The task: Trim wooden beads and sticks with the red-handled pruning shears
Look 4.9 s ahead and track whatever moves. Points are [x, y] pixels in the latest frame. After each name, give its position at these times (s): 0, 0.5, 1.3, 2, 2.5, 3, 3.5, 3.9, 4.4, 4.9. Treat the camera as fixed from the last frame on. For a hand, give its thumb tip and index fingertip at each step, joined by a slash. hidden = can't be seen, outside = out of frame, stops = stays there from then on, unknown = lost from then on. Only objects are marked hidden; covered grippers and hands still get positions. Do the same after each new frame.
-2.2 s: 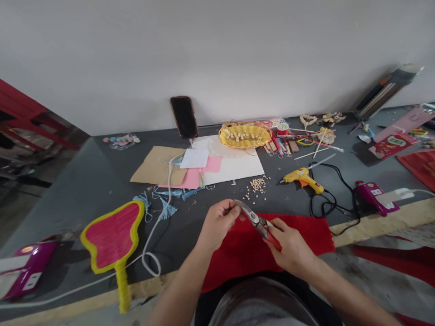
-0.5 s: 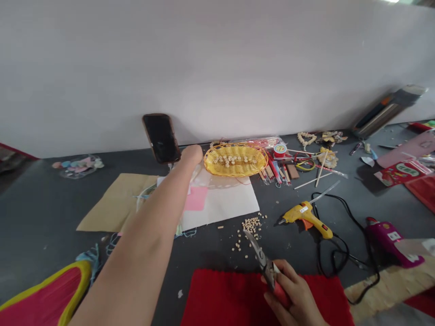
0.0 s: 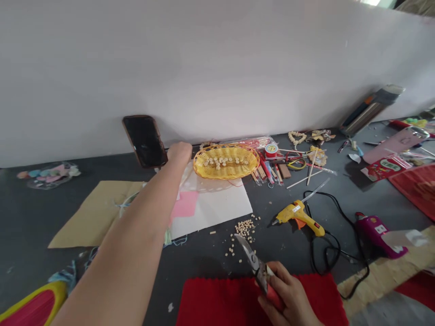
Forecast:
red-handled pruning shears: [259, 270] [260, 267] [288, 280] [280, 258] [265, 277] [254, 309] [256, 309] [254, 313] [253, 316] [253, 317]
thin wooden stick: hidden [201, 144] [189, 179] [199, 265] outside [206, 303] [209, 296] [214, 299] [214, 305] [215, 307]
left hand: [192, 154]/[191, 154] [188, 146]/[193, 143] [201, 199]/[205, 195] [179, 282]/[183, 287] outside [207, 312]/[215, 297] [211, 305]/[216, 291] [217, 305]/[224, 296] [221, 306]/[228, 301] [221, 307]/[227, 304]
right hand: [265, 296]/[258, 291] [265, 295]/[259, 292] [284, 310]/[278, 302] [273, 298]/[269, 278] [263, 319]/[255, 296] outside outside outside outside outside

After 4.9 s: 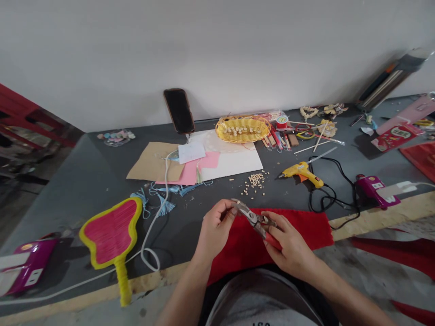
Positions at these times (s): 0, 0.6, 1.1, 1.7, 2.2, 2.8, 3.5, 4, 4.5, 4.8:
thin wooden stick: [232, 208] [229, 216] [230, 215] [230, 215] [231, 215] [228, 227] [221, 247] [229, 218] [220, 249] [220, 250]
left hand: [237, 208]/[240, 209] [238, 209]/[244, 210] [244, 209]/[244, 214] [243, 209]/[244, 213] [248, 208]/[246, 213] [248, 211]/[245, 215] [247, 213]/[244, 216] [245, 208]/[244, 213] [245, 213]/[241, 215] [245, 207]/[243, 210]
right hand: [269, 240]/[259, 231] [271, 238]/[261, 215] [276, 241]/[264, 215] [275, 238]/[264, 213] [277, 240]/[264, 218] [279, 242]/[264, 218] [279, 242]/[264, 217] [274, 237]/[263, 214] [276, 239]/[262, 215] [275, 236]/[262, 213]

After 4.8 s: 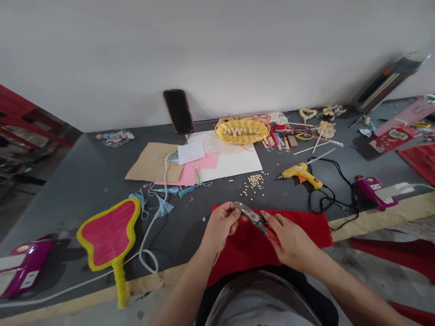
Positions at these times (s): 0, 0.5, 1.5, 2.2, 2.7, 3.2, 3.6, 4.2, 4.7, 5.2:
red-handled pruning shears: [260, 223] [261, 227] [260, 225] [259, 220] [261, 220] [259, 217] [261, 218] [262, 216] [258, 217] [269, 212]
thin wooden stick: [220, 251] [215, 255] [218, 249] [221, 246] [221, 247] [222, 245] [222, 244] [223, 242] [223, 243] [215, 248]
right hand: [274, 237]/[262, 214] [276, 241]/[261, 216] [272, 239]/[260, 216] [272, 234]/[258, 212] [272, 235]/[259, 212] [270, 230]/[258, 210] [271, 235]/[259, 211] [271, 231]/[258, 210] [266, 229]/[257, 210] [273, 228]/[264, 206]

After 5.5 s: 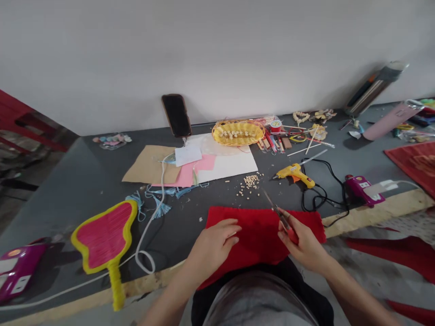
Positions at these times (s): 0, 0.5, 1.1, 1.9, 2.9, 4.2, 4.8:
red-handled pruning shears: [281, 216] [286, 210] [313, 212] [322, 189] [241, 177] [241, 190] [238, 200]
thin wooden stick: [202, 257] [186, 273] [187, 272] hidden [199, 254] [207, 189] [207, 198]
red felt cloth: [256, 237] [262, 237] [264, 236] [285, 229] stops
left hand: [234, 237]/[244, 230] [235, 241]/[241, 225] [237, 240]/[241, 226] [256, 239]/[261, 224] [218, 214]/[224, 209] [209, 186]/[212, 190] [217, 190]/[219, 193]
right hand: [281, 231]/[275, 212] [287, 226]/[281, 207] [323, 228]/[316, 218] [334, 203]/[327, 192] [239, 192]/[238, 191] [254, 199]/[242, 195] [252, 206]/[240, 204]

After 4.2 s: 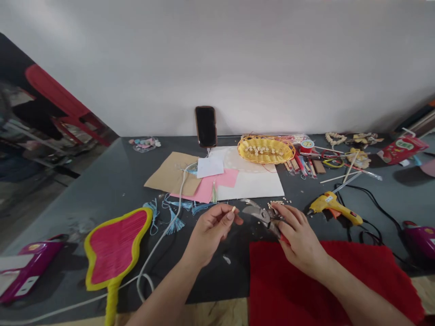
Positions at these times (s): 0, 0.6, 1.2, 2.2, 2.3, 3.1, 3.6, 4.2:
red-handled pruning shears: [268, 218] [262, 230] [262, 231] [264, 236] stops
thin wooden stick: [231, 214] [229, 225] [228, 224] [229, 231] [229, 231] [220, 265] [217, 264] [216, 269]
left hand: [236, 212]/[237, 215] [243, 217]/[244, 220] [243, 218]/[245, 221] [243, 221]/[245, 230] [244, 220]/[244, 228] [247, 221]/[244, 226] [247, 223]/[239, 226] [248, 220]/[244, 223]
right hand: [283, 234]/[269, 226] [279, 242]/[265, 236] [279, 242]/[265, 235] [281, 247]/[263, 225] stops

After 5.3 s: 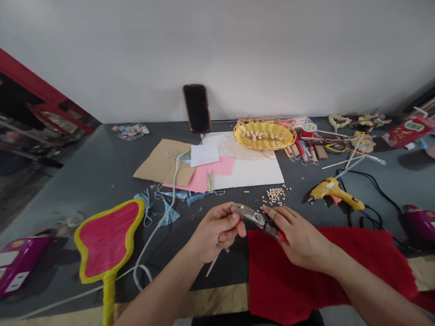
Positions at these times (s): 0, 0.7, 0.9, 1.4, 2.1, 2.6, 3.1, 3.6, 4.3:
red-handled pruning shears: [264, 224] [268, 210] [265, 212] [265, 215] [264, 215] [266, 213] [271, 208] [266, 215] [264, 222]
thin wooden stick: [218, 254] [228, 225] [228, 225] [228, 225] [228, 225] [228, 225] [228, 225] [231, 214] [213, 251]
pink and yellow hand fan: [109, 240] [109, 240] [111, 247] [117, 268] [133, 318] [161, 299] [162, 270] stops
left hand: [244, 217]/[240, 217] [207, 207]/[205, 191] [123, 211]/[120, 199] unknown
right hand: [282, 234]/[261, 210] [282, 223]/[266, 201] [279, 224]/[263, 204] [278, 224]/[262, 206] [279, 225]/[261, 207] [282, 222]/[263, 205] [284, 221]/[268, 199] [282, 225]/[265, 201] [282, 232]/[261, 208]

